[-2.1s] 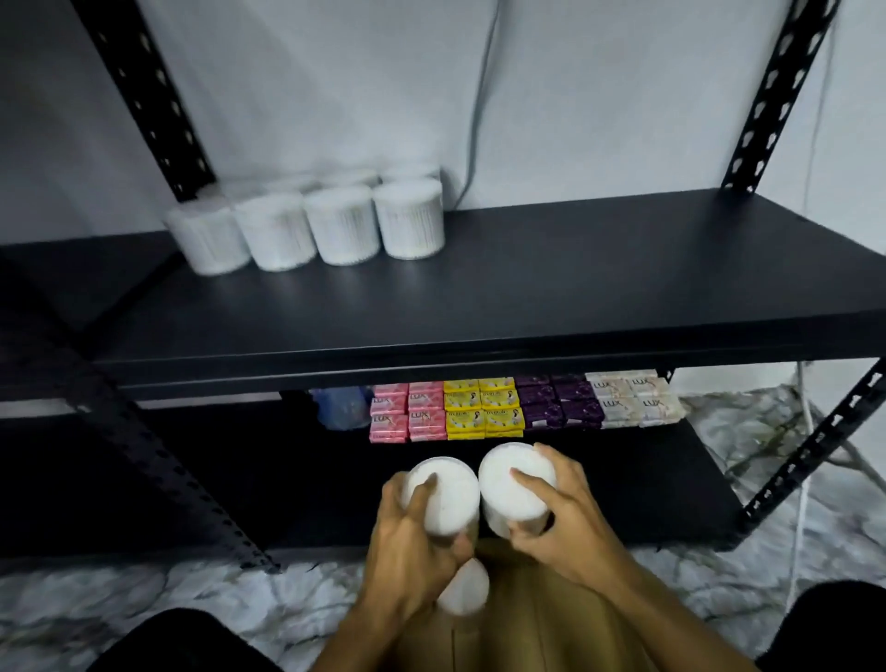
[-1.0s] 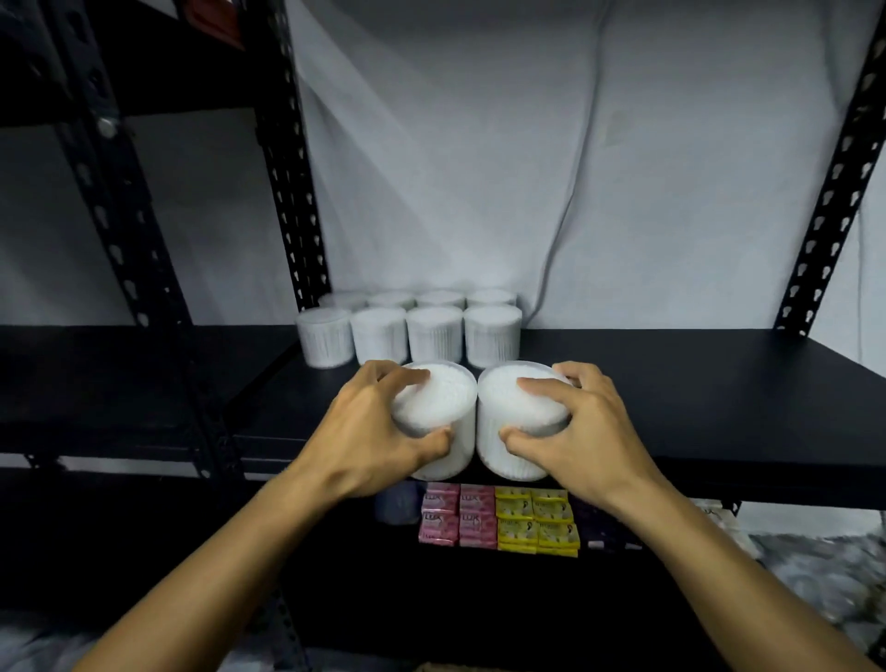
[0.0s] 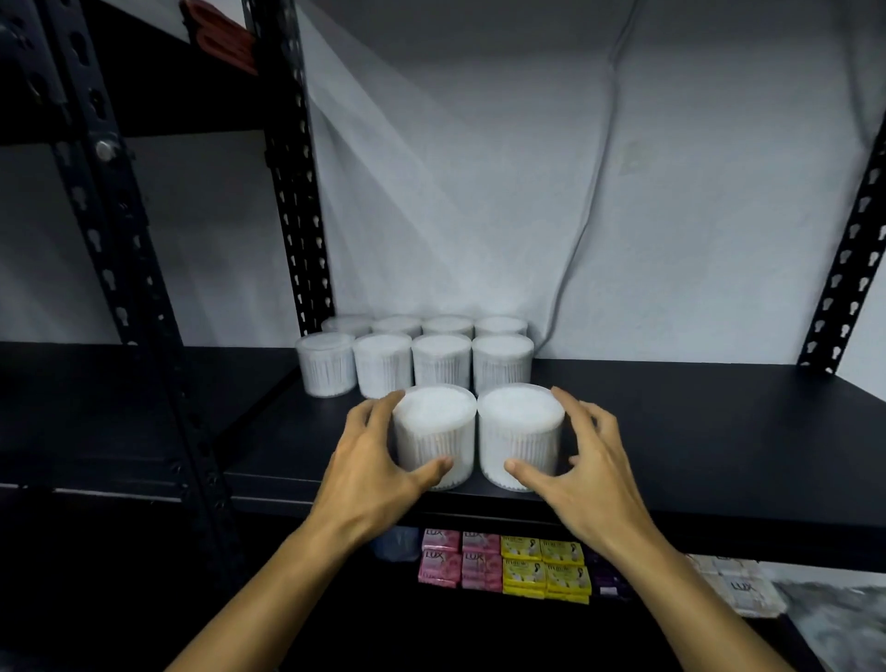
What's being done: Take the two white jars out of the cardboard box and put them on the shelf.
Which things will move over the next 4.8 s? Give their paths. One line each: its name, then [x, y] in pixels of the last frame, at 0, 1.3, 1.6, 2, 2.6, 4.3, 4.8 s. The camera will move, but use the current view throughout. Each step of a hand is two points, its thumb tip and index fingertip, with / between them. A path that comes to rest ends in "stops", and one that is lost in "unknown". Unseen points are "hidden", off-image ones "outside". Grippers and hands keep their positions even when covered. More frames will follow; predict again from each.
white cotton bud jar: [435, 436] [436, 399] stops
white cotton bud jar: [519, 436] [504, 400] stops
white cotton bud jar: outside outside outside outside outside outside [411, 660]
white cotton bud jar: outside outside outside outside outside outside [482, 666]
left hand: [451, 461]/[401, 383] [447, 416]/[410, 365] [447, 414]/[409, 364] [448, 413]/[408, 363] [446, 464]/[426, 429] outside outside/[406, 620]
right hand: [507, 465]/[551, 384] [493, 419]/[519, 368] [493, 419]/[519, 368] [493, 418]/[521, 364] [521, 454]/[553, 400] outside outside/[481, 623]

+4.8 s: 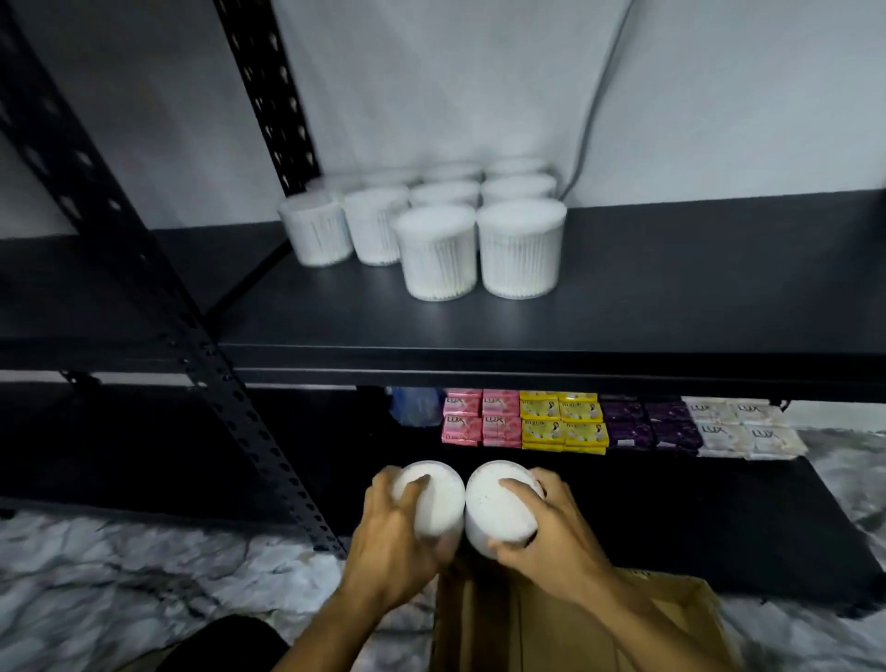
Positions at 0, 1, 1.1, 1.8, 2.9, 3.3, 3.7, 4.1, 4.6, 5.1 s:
white cotton bud jar: [436, 252] [436, 252] [436, 252] [436, 252] [436, 252] [436, 252] [436, 252] [440, 251] [466, 257] [556, 275]
white cotton bud jar: [521, 248] [521, 248] [521, 248] [521, 248] [521, 248] [521, 248] [521, 248] [521, 250] [551, 258] [653, 280]
white cotton bud jar: [431, 504] [251, 309] [259, 305] [258, 300] [282, 256] stops
white cotton bud jar: [501, 507] [345, 311] [347, 305] [352, 294] [356, 254] [356, 254] stops
left hand: [461, 536]/[426, 473] [280, 323]/[248, 260] [285, 317]/[254, 260] [289, 317]/[232, 262] [301, 268]/[262, 228] [299, 267]/[256, 216] [365, 228]/[344, 191] [463, 251]/[455, 222] [491, 259]/[485, 228] [591, 274]/[580, 235]
right hand: [489, 545]/[500, 473] [327, 328]/[358, 255] [326, 318]/[360, 250] [347, 331]/[370, 260] [356, 309]/[355, 244] [358, 318]/[358, 241] [459, 255]/[470, 208] [509, 254]/[514, 203] [548, 267]/[548, 214] [662, 296]/[658, 232]

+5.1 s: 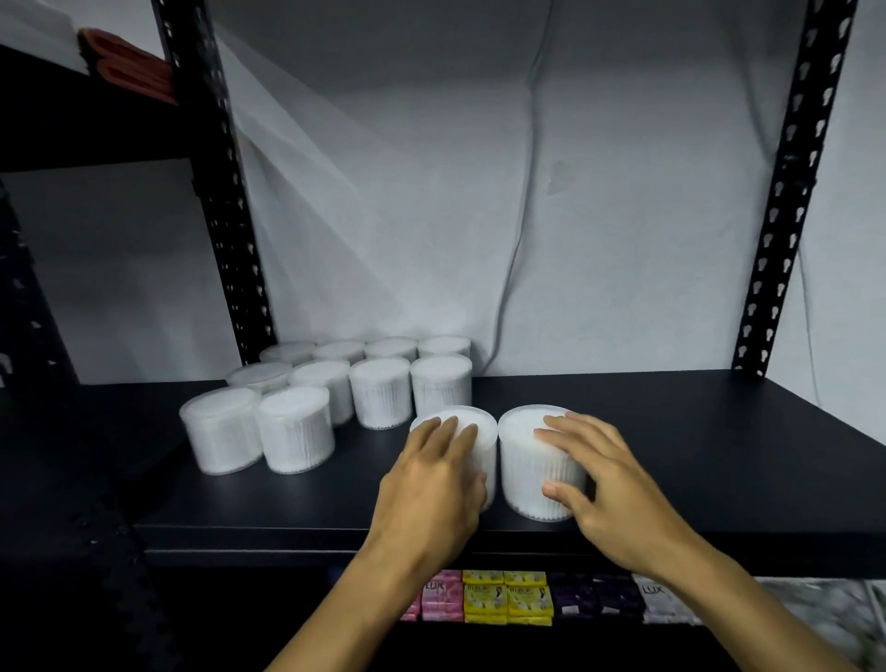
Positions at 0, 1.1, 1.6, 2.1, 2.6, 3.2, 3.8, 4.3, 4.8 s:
white cotton bud jar: [457, 459] [474, 462] [474, 460] [477, 463] [475, 461] [481, 458] stops
white cotton bud jar: [539, 461] [556, 459] [556, 459] [559, 460] [561, 458] [563, 460] [569, 459] stops
left hand: [482, 462]/[474, 426] [483, 451]/[463, 417] [506, 445]/[441, 402] [496, 453]/[455, 426] [477, 462]/[469, 419] [506, 447]/[453, 420] [478, 450]/[470, 417] [479, 450]/[457, 397] [483, 454]/[471, 419]
right hand: [542, 480]/[532, 426] [572, 447]/[558, 415] [554, 452]/[575, 411] [566, 451]/[573, 429] [591, 447]/[563, 424] [554, 455]/[578, 426] [599, 449]/[580, 425] [595, 446]/[600, 399] [587, 459]/[588, 425]

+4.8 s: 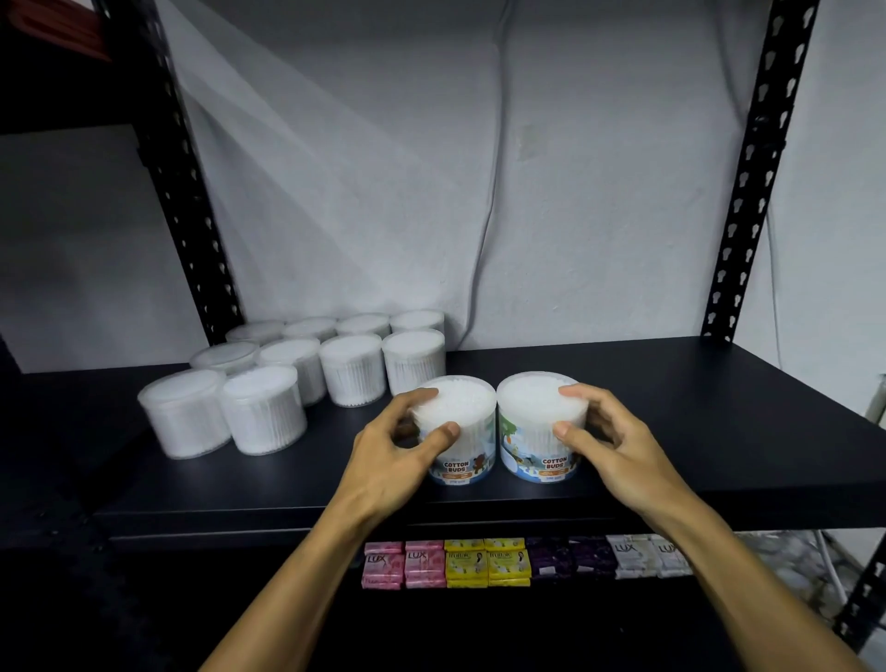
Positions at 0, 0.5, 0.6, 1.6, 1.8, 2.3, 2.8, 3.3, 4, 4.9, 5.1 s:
white cotton bud jar: [455, 430] [455, 429] [454, 429] [595, 376] [622, 357] [636, 330] [633, 326] stops
white cotton bud jar: [540, 427] [541, 427] [540, 427] [673, 374] [693, 353] [697, 326] [690, 322] stops
left hand: [452, 427]/[441, 393] [453, 435]/[412, 371] [456, 443]/[422, 379] [605, 385]/[580, 347] [633, 363]/[608, 329] [649, 332]/[623, 305] [645, 326]/[620, 300] [646, 328]/[618, 301] [642, 318]/[630, 280] [376, 372]/[362, 332] [365, 370]/[363, 348]
right hand: [556, 428]/[557, 395] [554, 441]/[578, 362] [550, 446]/[567, 374] [687, 389]/[689, 349] [705, 367]/[706, 333] [709, 332]/[708, 303] [701, 326]/[701, 298] [699, 326]/[696, 297] [706, 333]/[694, 285] [403, 364]/[405, 323] [401, 365]/[398, 333]

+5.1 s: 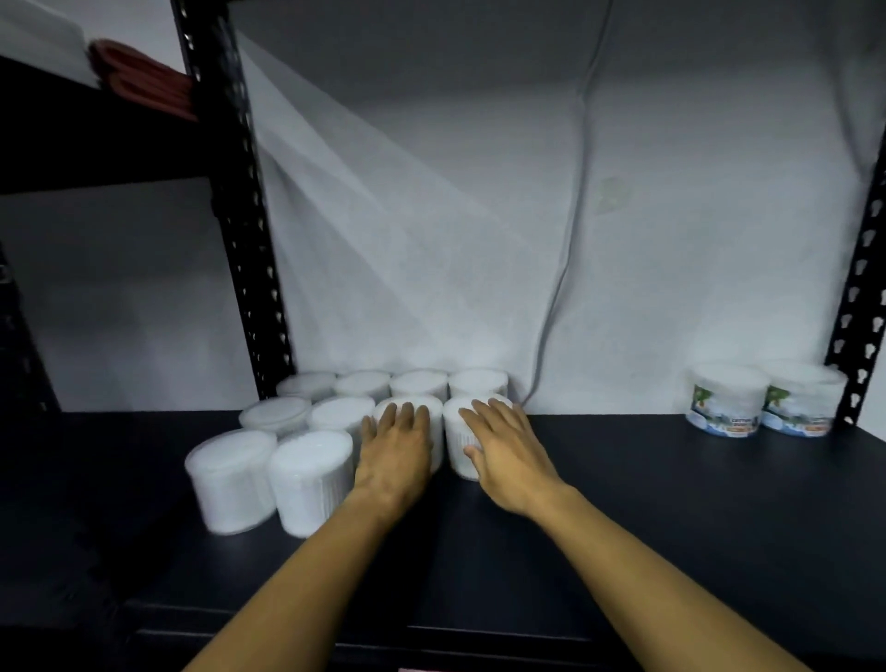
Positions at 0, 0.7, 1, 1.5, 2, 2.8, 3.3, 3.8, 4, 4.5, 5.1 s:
white cotton bud jar: [411, 434] [476, 497] [508, 534] [515, 542] [508, 536] [514, 534] stops
white cotton bud jar: [475, 436] [565, 500] [607, 535] [618, 541] [610, 537] [612, 535] [620, 537] stops
left hand: [424, 442]/[423, 414] [495, 508]/[498, 478] [534, 555]/[534, 507] [573, 537]/[494, 466] [537, 538]/[489, 490] [562, 526]/[493, 479] [533, 549]/[510, 475] [560, 529]/[490, 484] [545, 533]/[494, 487] [528, 534]/[512, 471] [537, 536]/[502, 483]
right hand: [467, 440]/[463, 401] [564, 513]/[547, 457] [610, 560]/[588, 492] [618, 544]/[637, 466] [618, 547]/[625, 511] [614, 540]/[635, 507] [663, 544]/[640, 505] [631, 547]/[650, 511] [642, 540]/[655, 508] [665, 529]/[653, 482] [645, 542]/[652, 506]

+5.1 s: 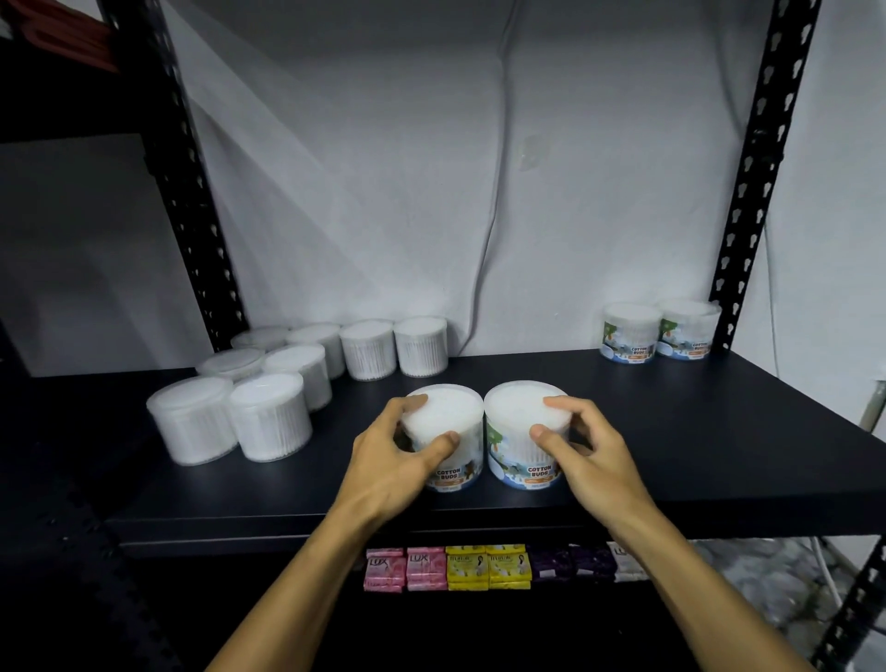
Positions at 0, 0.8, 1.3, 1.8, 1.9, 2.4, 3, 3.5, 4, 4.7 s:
white cotton bud jar: [444, 438] [446, 437] [445, 435] [454, 429] [463, 420] [514, 361] [526, 339] [525, 337] [527, 336] [517, 334]
white cotton bud jar: [526, 435] [527, 432] [528, 431] [534, 424] [542, 415] [574, 355] [578, 337] [578, 332] [578, 332] [566, 329]
left hand: [452, 434]/[428, 399] [446, 434]/[434, 392] [444, 447]/[419, 383] [453, 449]/[434, 401] [463, 437]/[444, 391] [514, 368]/[497, 339] [528, 345]/[512, 320] [529, 342]/[511, 316] [531, 340]/[506, 309] [381, 350]/[370, 314]
right hand: [533, 430]/[540, 405] [544, 425]/[541, 397] [540, 439]/[555, 378] [543, 441]/[548, 402] [550, 432]/[554, 394] [580, 368]/[584, 339] [596, 342]/[591, 317] [598, 343]/[590, 316] [599, 345]/[594, 311] [417, 347]/[414, 312]

